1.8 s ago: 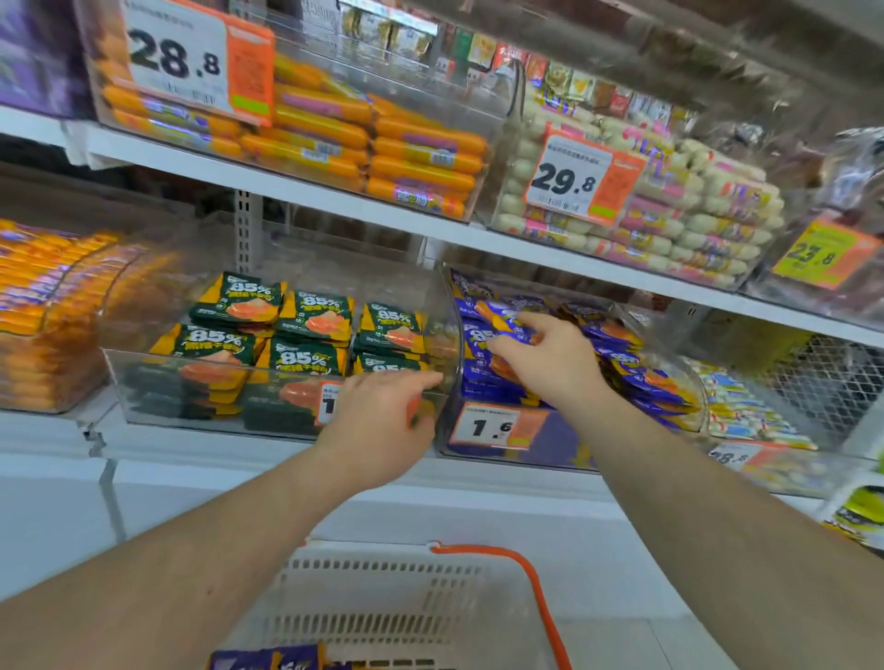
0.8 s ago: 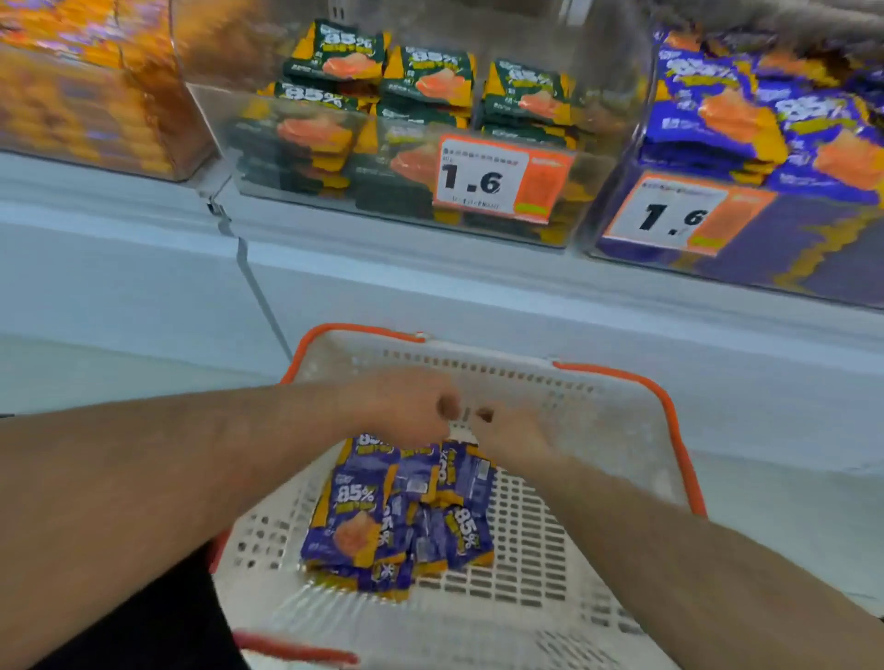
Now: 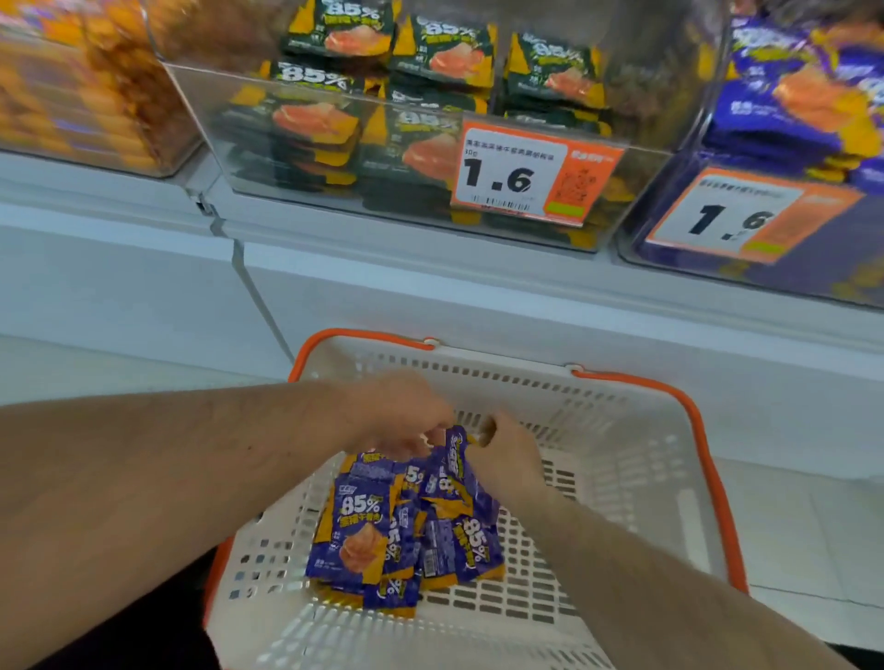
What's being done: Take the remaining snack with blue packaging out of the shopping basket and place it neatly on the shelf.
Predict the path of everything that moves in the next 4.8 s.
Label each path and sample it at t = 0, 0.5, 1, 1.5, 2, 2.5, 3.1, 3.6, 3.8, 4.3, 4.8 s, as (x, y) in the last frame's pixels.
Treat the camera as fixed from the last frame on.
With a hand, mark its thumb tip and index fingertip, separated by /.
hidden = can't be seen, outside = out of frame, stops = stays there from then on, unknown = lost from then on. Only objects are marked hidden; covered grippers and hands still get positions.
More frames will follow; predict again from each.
blue 85% snack packet: (460, 463) (568, 338) (870, 227) outside outside outside stops
blue 85% snack packet: (354, 531) (354, 531) (354, 531) (354, 531) (354, 531) (354, 531) (358, 529) (405, 492) (480, 434) (830, 402) outside
left hand: (445, 419)/(442, 427) (575, 364)/(588, 350) (871, 189)/(866, 219) (740, 187)/(694, 40) (741, 190)/(694, 41) (577, 383)/(600, 339) (385, 448)/(382, 435) (392, 437)/(399, 410) (441, 398)/(425, 345) (640, 357)/(679, 313) (820, 176)/(801, 16)
right hand: (477, 449)/(481, 439) (571, 436)/(589, 414) (763, 339)/(860, 241) outside (883, 116)/outside (655, 287)/(644, 290) (389, 535)/(395, 539) (426, 501)/(427, 497) (499, 447)/(494, 443) (654, 403)/(729, 298) outside

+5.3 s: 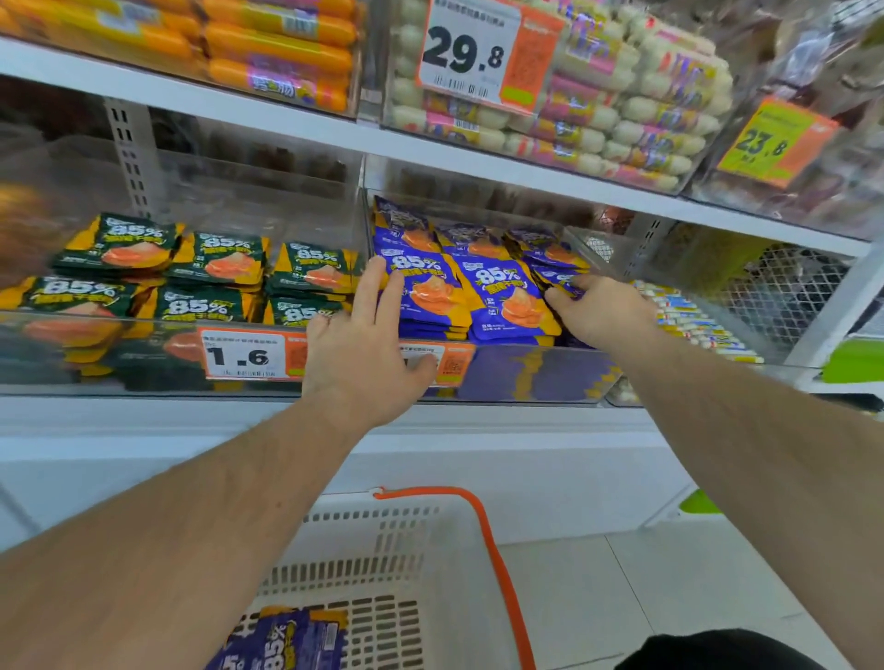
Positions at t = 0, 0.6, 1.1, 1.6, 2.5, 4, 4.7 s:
blue 85% snack packet: (559, 280) (585, 297) stops
blue 85% snack packet: outside outside outside outside (336, 466) (387, 217) (410, 227)
left hand: (434, 351)/(393, 270) (343, 431)/(354, 373) (197, 594)/(222, 573) (185, 581)/(209, 566) (307, 449)/(318, 433) (412, 326)/(377, 227) (350, 427)/(344, 319)
right hand: (550, 285)/(571, 283) (401, 409)/(404, 418) outside outside (326, 462)/(365, 412) (397, 217)/(395, 230) (353, 305)/(340, 322)

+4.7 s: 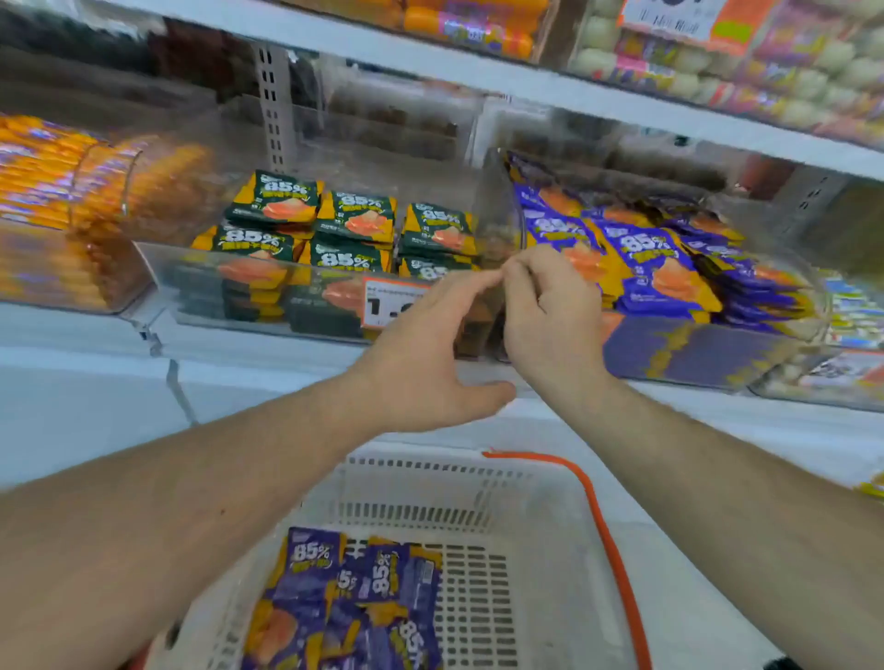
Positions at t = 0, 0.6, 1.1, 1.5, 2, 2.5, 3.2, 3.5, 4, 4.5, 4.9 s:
blue 85% snack packet: (384, 573) (379, 577) (378, 615) (437, 542) (526, 425) (633, 290) (603, 183) (591, 189) (617, 200) stops
left hand: (512, 384)/(506, 277) (356, 523)/(368, 502) (369, 529)/(379, 516) (399, 484)/(389, 455) (506, 424)/(524, 404) (580, 261)/(578, 242) (572, 241)/(542, 195) (571, 243)/(541, 196) (575, 243)/(543, 179) (400, 483)/(427, 416) (353, 556)/(378, 504)
right hand: (516, 263)/(501, 280) (393, 614)/(399, 581) (385, 651)/(390, 605) (464, 508)/(449, 518) (517, 438)/(557, 419) (622, 338)/(656, 312) (574, 180)/(607, 189) (564, 192)/(592, 205) (604, 159)/(607, 197) (440, 436)/(462, 471) (402, 650)/(405, 607)

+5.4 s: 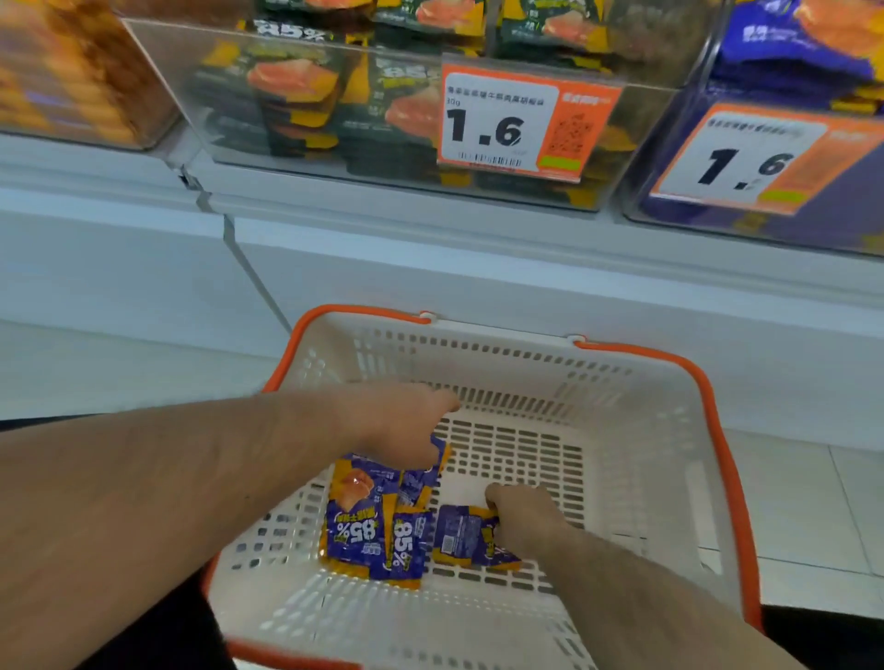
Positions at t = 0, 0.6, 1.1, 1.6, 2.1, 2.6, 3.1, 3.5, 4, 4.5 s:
blue 85% snack packet: (493, 537) (561, 415) outside outside outside outside outside stops
blue 85% snack packet: (355, 512) (355, 512) (355, 512) (355, 512) (355, 512) (355, 512) (355, 512) (355, 512) (348, 511) (447, 470)
left hand: (440, 443)/(462, 395) (573, 367)/(582, 371) (867, 190)/outside outside outside outside (679, 241)/(679, 210) (413, 395)/(394, 393) (376, 404)/(374, 401) (448, 401)/(440, 393)
right hand: (503, 528)/(498, 509) (607, 372)/(598, 333) (787, 302)/(859, 121) outside outside outside (789, 112)/(815, 168) (426, 423)/(444, 442) (362, 527)/(376, 524) (484, 429)/(464, 398)

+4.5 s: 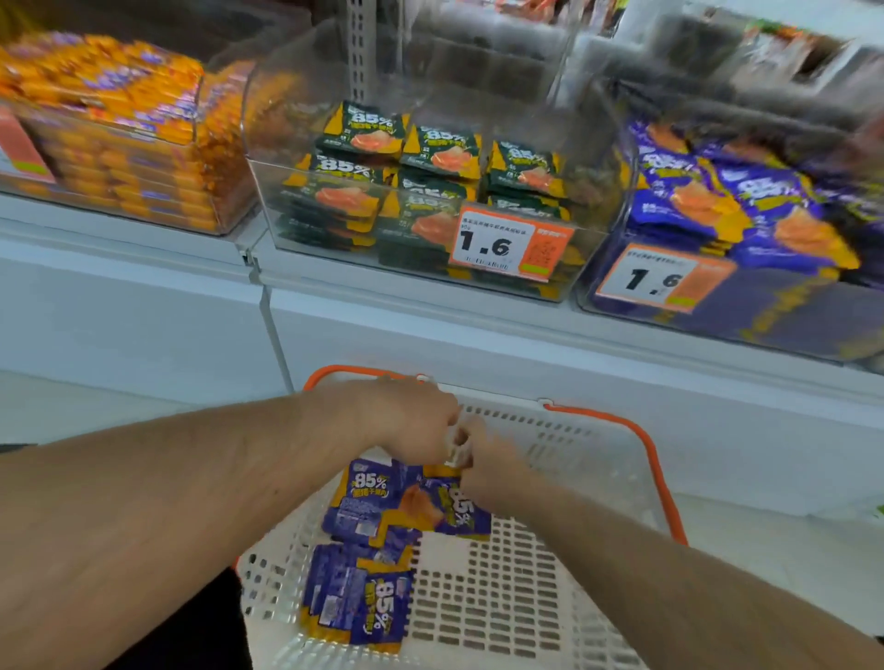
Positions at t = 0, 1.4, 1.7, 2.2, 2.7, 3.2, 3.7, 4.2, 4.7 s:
blue 85% snack packet: (445, 504) (693, 156) (677, 167) (673, 165) (685, 177) stops
blue 85% snack packet: (407, 516) (407, 516) (407, 516) (407, 516) (407, 516) (406, 514) (383, 498) (515, 382) (749, 272)
left hand: (447, 443)/(439, 439) (665, 218)/(638, 166) (672, 200)/(632, 163) (674, 195)/(631, 161) (461, 385)/(469, 363) (385, 456)/(392, 434) (374, 435)/(372, 424) (511, 387)/(527, 370) (743, 277)/(778, 250)
right hand: (471, 475)/(454, 448) (658, 160)/(665, 158) (667, 190)/(660, 158) (669, 186)/(661, 155) (519, 351)/(512, 362) (368, 528)/(379, 544) (399, 499)/(403, 504) (517, 450)/(509, 421) (708, 327)/(759, 260)

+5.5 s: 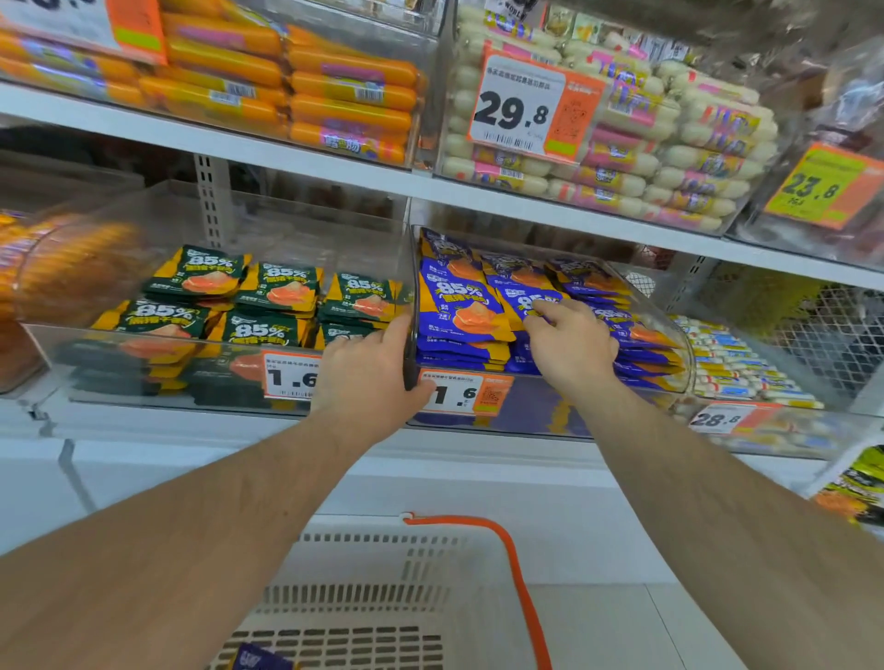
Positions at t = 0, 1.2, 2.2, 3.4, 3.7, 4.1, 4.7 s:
blue 85% snack packet: (532, 307) hidden (549, 326) stops
blue 85% snack packet: hidden outside (281, 613) (558, 336) (613, 289) (610, 311) (597, 340)
left hand: (439, 371)/(410, 306) (208, 637)/(235, 593) (290, 653)/(289, 594) (455, 339)/(428, 288) (472, 357)/(412, 282) (469, 359)/(410, 277) (304, 541)/(329, 500)
right hand: (530, 311)/(534, 296) outside (315, 593)/(299, 598) (539, 381)/(561, 343) (596, 306)/(613, 289) (602, 316)/(603, 309) (346, 522)/(350, 525)

